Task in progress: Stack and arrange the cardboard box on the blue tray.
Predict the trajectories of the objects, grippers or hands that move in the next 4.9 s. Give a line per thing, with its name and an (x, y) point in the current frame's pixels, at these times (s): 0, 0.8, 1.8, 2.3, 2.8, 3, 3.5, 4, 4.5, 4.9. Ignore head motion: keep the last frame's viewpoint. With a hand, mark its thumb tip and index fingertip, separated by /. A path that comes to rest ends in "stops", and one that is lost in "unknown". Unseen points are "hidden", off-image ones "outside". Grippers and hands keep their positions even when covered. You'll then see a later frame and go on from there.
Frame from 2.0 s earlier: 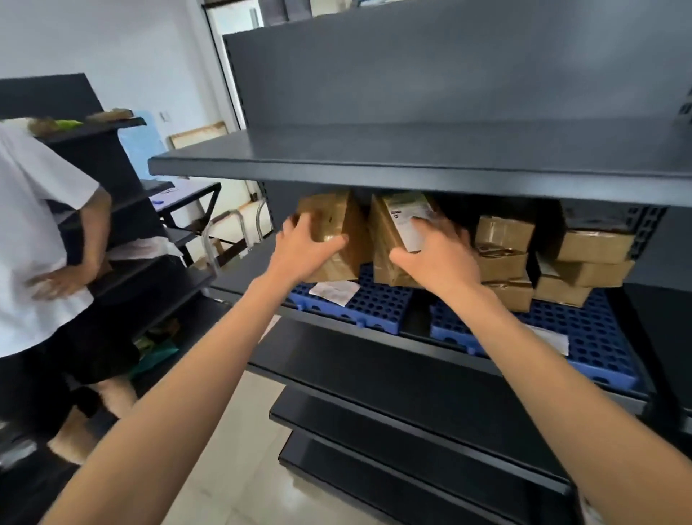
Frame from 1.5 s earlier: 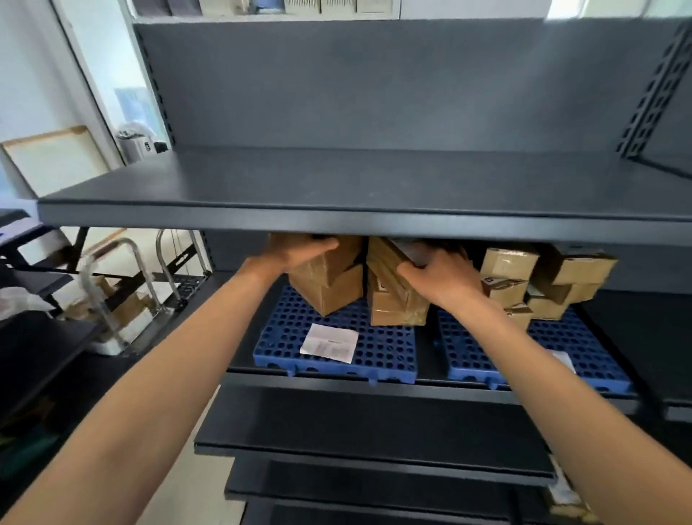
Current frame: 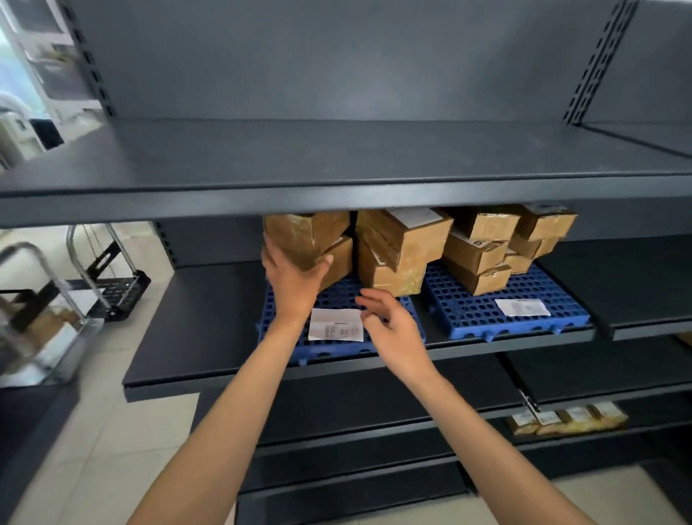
large taped cardboard box: (333, 263) (301, 269) (304, 271) (303, 270) (306, 267) (306, 267) (306, 267) (312, 273) (314, 270) (316, 265)
large taped cardboard box: (405, 234) (405, 234) (405, 234) (405, 234) (409, 236) (413, 235) (399, 237) (368, 233) stops
large taped cardboard box: (389, 275) (389, 275) (389, 275) (389, 275) (412, 280) (412, 278) (389, 276) (364, 268) stops
left hand: (334, 257)/(270, 234) (290, 260)/(268, 215) (297, 252)/(274, 233) (300, 253)/(265, 229) (418, 258)/(376, 221) (414, 257)/(377, 226) (293, 234)/(260, 220) (309, 250)/(287, 230) (319, 261)/(289, 226) (321, 254)/(292, 227)
right hand: (363, 310)/(358, 291) (324, 251)/(343, 224) (318, 237)/(324, 217) (316, 242)/(332, 211) (451, 245)/(452, 240) (442, 237)/(464, 222) (397, 250)/(414, 228) (373, 250)/(390, 217) (366, 245)/(383, 220) (368, 241)/(385, 213)

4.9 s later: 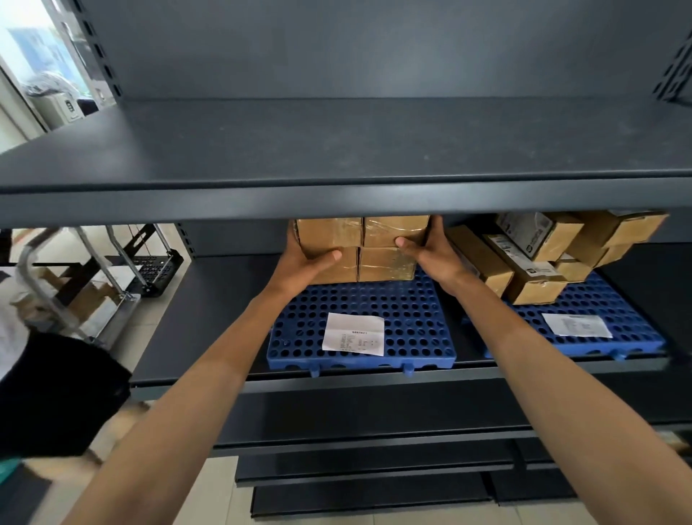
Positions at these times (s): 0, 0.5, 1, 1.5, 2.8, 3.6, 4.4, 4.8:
small labeled cardboard box: (482, 261) (482, 261) (482, 261) (482, 261) (486, 260) (503, 243) (528, 242) (524, 240)
small labeled cardboard box: (540, 235) (540, 235) (540, 235) (540, 235) (540, 235) (536, 224) (602, 239) (603, 269)
left hand: (341, 254)/(310, 221) (333, 247)/(310, 226) (331, 255)/(323, 241) (329, 247)/(319, 233) (507, 288)/(473, 252) (522, 267)/(475, 230) (545, 283)/(493, 231) (532, 272)/(488, 230)
right hand: (395, 241)/(417, 207) (392, 241)/(411, 209) (393, 241)/(412, 214) (389, 243)/(414, 216) (556, 270)/(571, 252) (545, 220)/(537, 231) (628, 252)/(590, 272) (624, 279)/(599, 300)

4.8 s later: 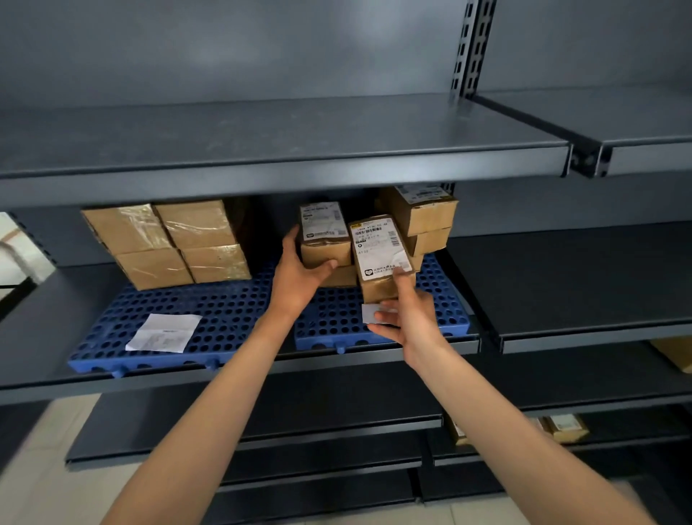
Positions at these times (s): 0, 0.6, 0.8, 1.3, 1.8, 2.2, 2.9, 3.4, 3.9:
small labeled cardboard box: (324, 233) (306, 228) (307, 226) (295, 225) (296, 226) (298, 230) stops
small labeled cardboard box: (382, 257) (357, 249) (354, 246) (358, 251) stops
small labeled cardboard box: (424, 209) (424, 209) (424, 209) (424, 209) (424, 209) (424, 209) (513, 235) (500, 216) (407, 227)
small labeled cardboard box: (429, 240) (429, 240) (429, 240) (443, 242) (436, 233) (437, 213) (347, 236) stops
left hand: (337, 264)/(298, 226) (318, 256)/(278, 224) (316, 252)/(283, 222) (333, 242)/(319, 208) (300, 243)/(256, 218) (311, 239)/(276, 220) (308, 236)/(278, 209) (318, 225)/(268, 216) (321, 237)/(284, 223)
right hand: (396, 264)/(392, 287) (368, 254)/(369, 271) (363, 247)/(369, 260) (447, 263)/(478, 222) (424, 262)/(444, 229) (420, 216)/(441, 204) (444, 216)/(459, 206) (494, 234)/(523, 200) (421, 219)/(436, 195)

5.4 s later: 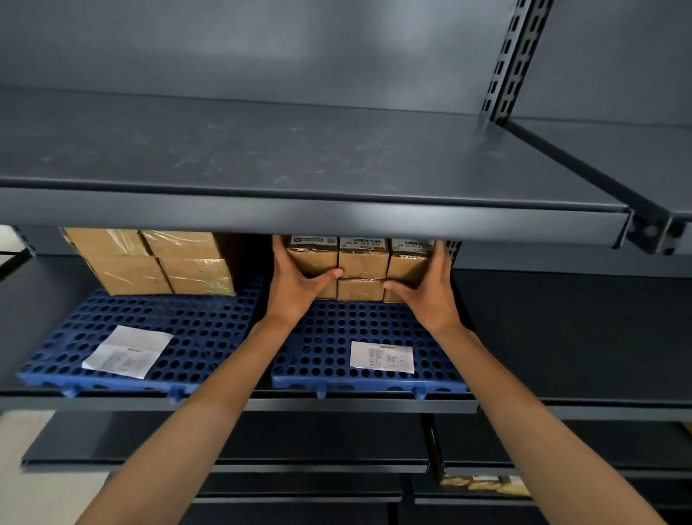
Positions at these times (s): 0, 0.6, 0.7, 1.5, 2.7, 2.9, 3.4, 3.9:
large taped cardboard box: (107, 242) (107, 242) (107, 242) (107, 242) (116, 243) (130, 243) (131, 241) (94, 243)
large taped cardboard box: (130, 275) (130, 275) (130, 275) (130, 275) (133, 276) (143, 276) (140, 276) (102, 275)
large taped cardboard box: (199, 276) (199, 276) (199, 276) (199, 276) (194, 279) (198, 278) (194, 276) (175, 277)
left hand: (344, 272)/(285, 224) (341, 290)/(328, 243) (342, 288)/(330, 240) (324, 291)/(333, 233) (119, 259)/(84, 216) (131, 259)/(115, 242) (127, 262)/(109, 233) (122, 338)/(132, 328)
right hand: (382, 284)/(434, 234) (385, 291)/(389, 243) (383, 291)/(387, 242) (385, 292)/(382, 237) (172, 264)/(191, 224) (190, 257)/(204, 244) (187, 258)/(199, 230) (240, 344)/(267, 290)

